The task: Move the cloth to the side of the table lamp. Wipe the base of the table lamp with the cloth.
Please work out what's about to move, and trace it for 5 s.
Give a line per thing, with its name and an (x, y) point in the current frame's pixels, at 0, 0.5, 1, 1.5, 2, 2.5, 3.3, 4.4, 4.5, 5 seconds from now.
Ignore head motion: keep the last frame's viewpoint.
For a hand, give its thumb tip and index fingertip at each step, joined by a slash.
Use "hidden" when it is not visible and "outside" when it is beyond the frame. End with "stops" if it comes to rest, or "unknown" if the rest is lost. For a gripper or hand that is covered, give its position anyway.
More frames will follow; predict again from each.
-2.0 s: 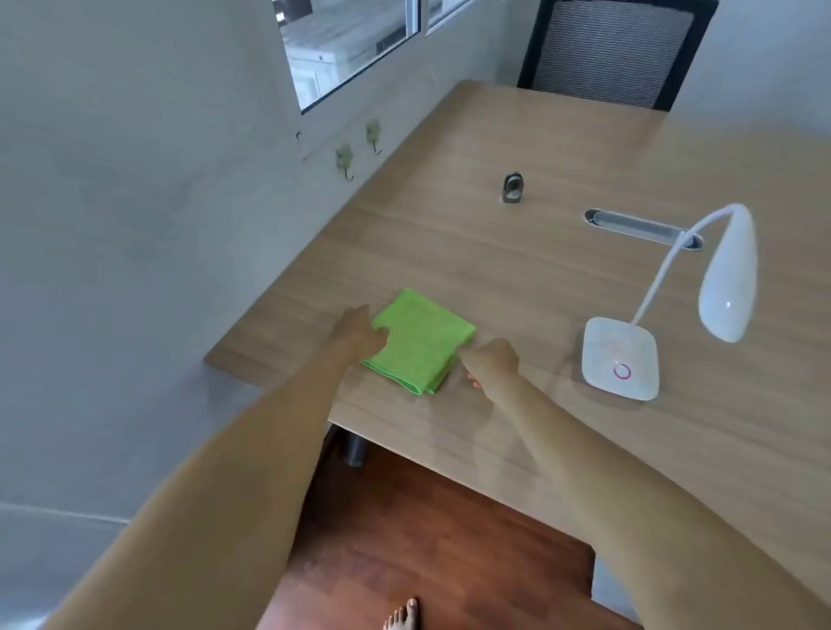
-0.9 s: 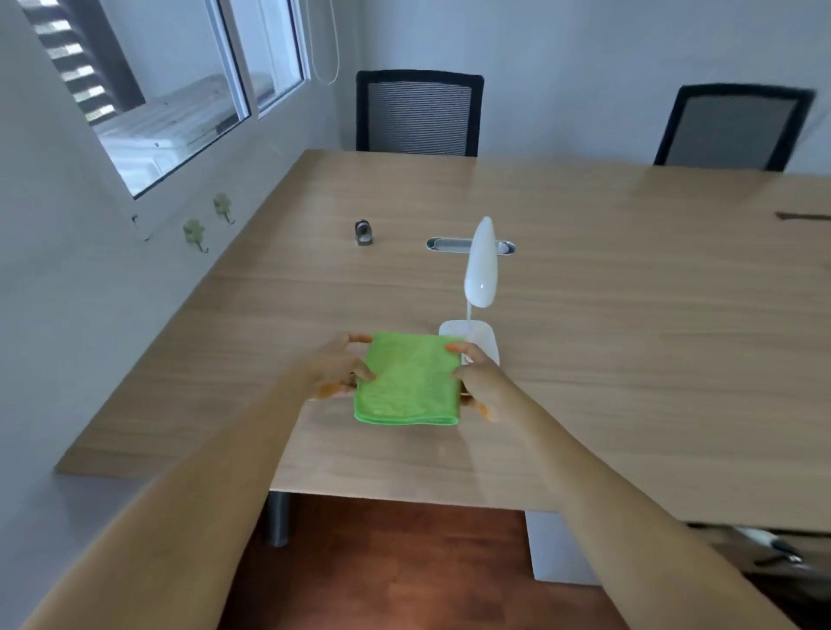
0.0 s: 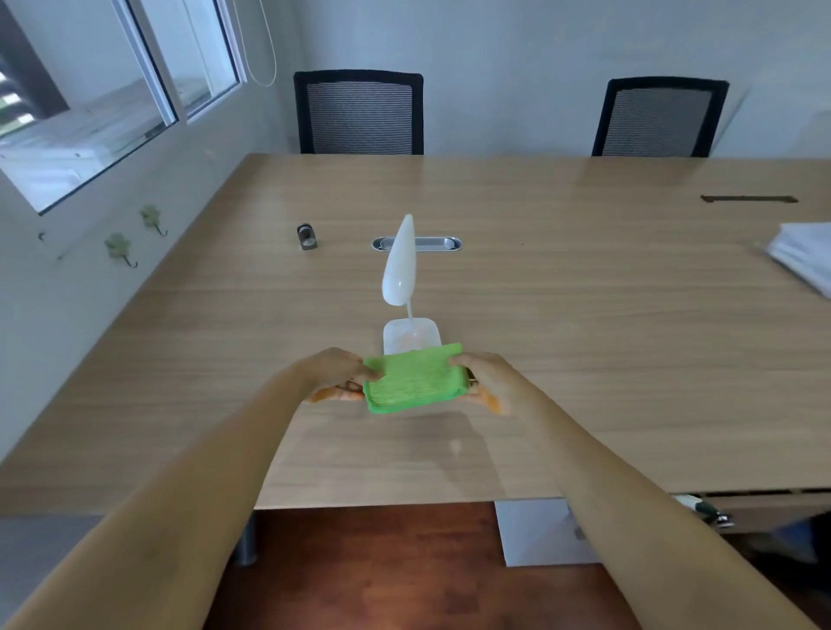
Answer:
green folded cloth: (414, 378) (455, 364) (447, 326) (441, 368) (436, 369) (436, 370) (413, 337) (431, 354) (426, 342) (425, 336)
left hand: (381, 379)/(381, 377) (418, 389)/(416, 395) (399, 364)/(386, 347) (394, 370)/(391, 341) (397, 370)/(391, 340) (392, 371)/(391, 339) stops
right hand: (448, 363)/(442, 362) (457, 364)/(455, 344) (467, 333)/(443, 309) (462, 371)/(426, 360) (455, 373)/(420, 360) (455, 378)/(423, 362) (430, 340)/(409, 317) (456, 357)/(427, 338) (449, 349)/(423, 327) (451, 341)/(429, 322)

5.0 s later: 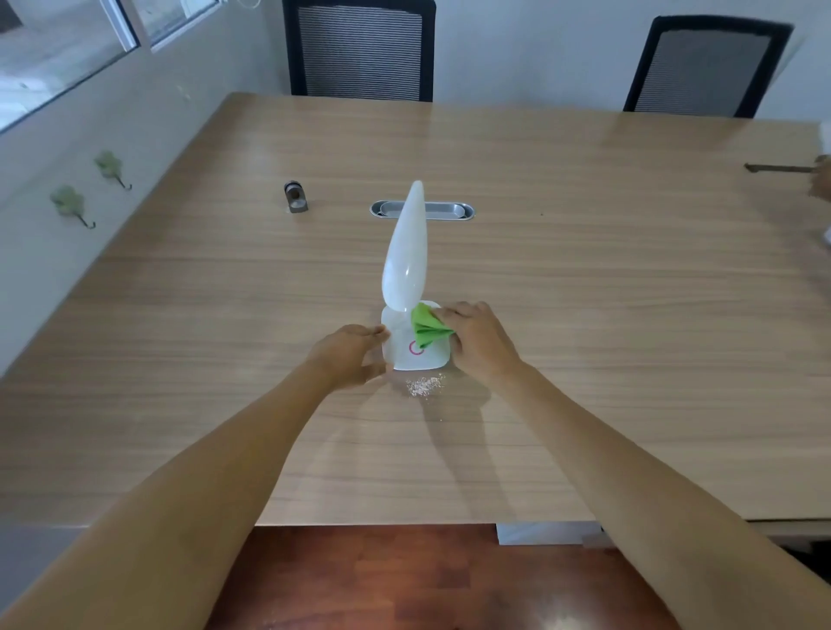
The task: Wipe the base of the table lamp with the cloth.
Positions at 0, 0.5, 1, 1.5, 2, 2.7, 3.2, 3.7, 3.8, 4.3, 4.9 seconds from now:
green folded cloth: (430, 326) (421, 347) (431, 337) (428, 332) (451, 320) (459, 301) (438, 303) (468, 314) (461, 313) (448, 347) (413, 371)
left hand: (386, 364)/(387, 323) (386, 364)/(387, 324) (386, 363)/(387, 323) (388, 364)/(387, 324) (389, 364)/(388, 326) (388, 363)/(388, 326) (390, 364)/(388, 325) (389, 364)/(386, 326) (389, 364)/(387, 326) (389, 364)/(388, 326) (397, 340)/(394, 358)
right hand: (459, 334)/(434, 310) (441, 378)/(420, 336) (446, 371)/(432, 326) (447, 359)/(431, 321) (461, 347)/(457, 312) (466, 329)/(460, 297) (446, 332)/(436, 298) (476, 346)/(471, 307) (472, 349)/(463, 306) (468, 378)/(444, 336) (407, 400)/(410, 344)

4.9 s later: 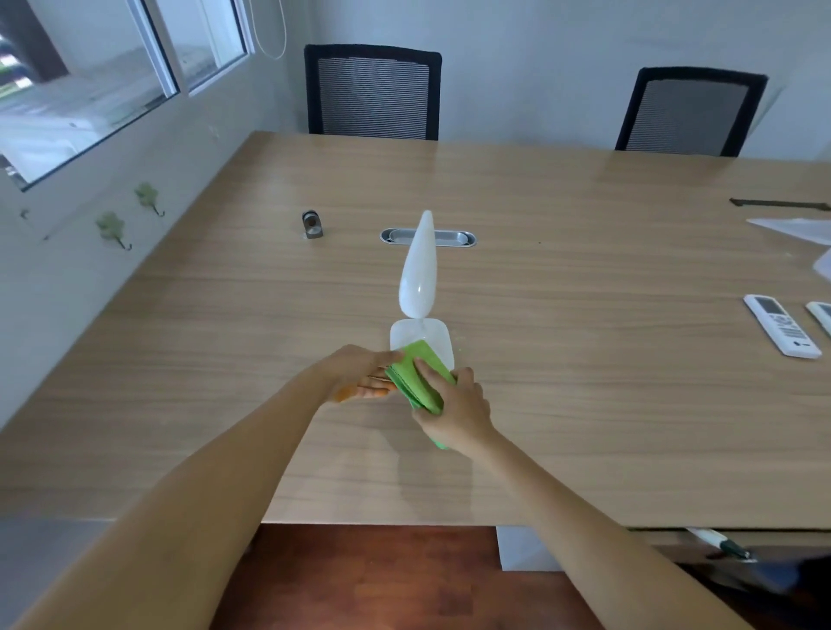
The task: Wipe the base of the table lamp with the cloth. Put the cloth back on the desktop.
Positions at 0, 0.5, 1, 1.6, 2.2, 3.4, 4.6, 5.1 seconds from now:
green folded cloth: (419, 381) (391, 397) (371, 377) (369, 370) (396, 362) (331, 335) hidden hidden
left hand: (405, 352)/(401, 369) (381, 353)/(383, 356) (366, 363)/(369, 359) (362, 346)/(377, 339) (394, 392)/(379, 372) (364, 338)/(375, 316) (361, 337)/(370, 308) unknown
right hand: (413, 407)/(417, 356) (400, 395)/(398, 391) (378, 396)/(384, 377) (443, 399)/(441, 367) stops

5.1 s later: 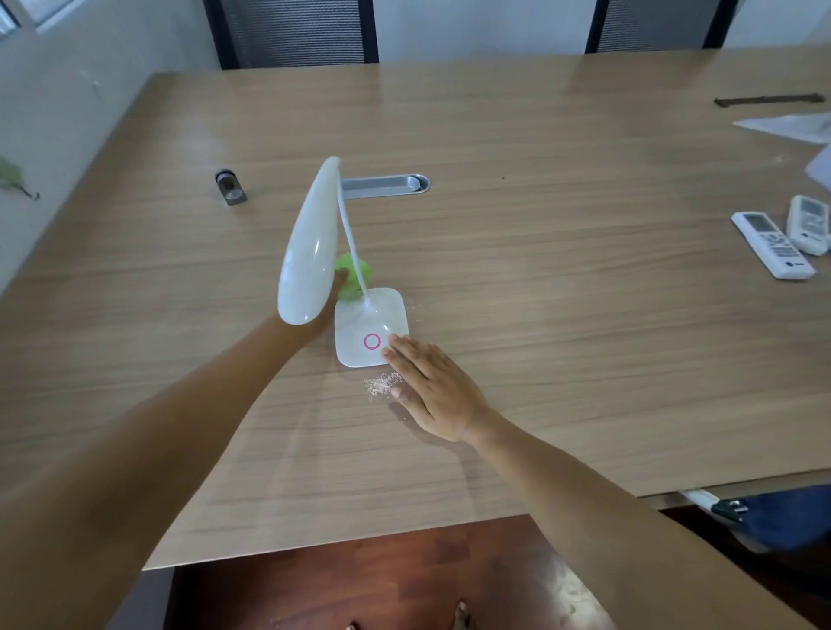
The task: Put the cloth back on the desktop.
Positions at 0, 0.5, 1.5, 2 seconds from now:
green folded cloth: hidden (343, 306) (303, 312) (178, 377)

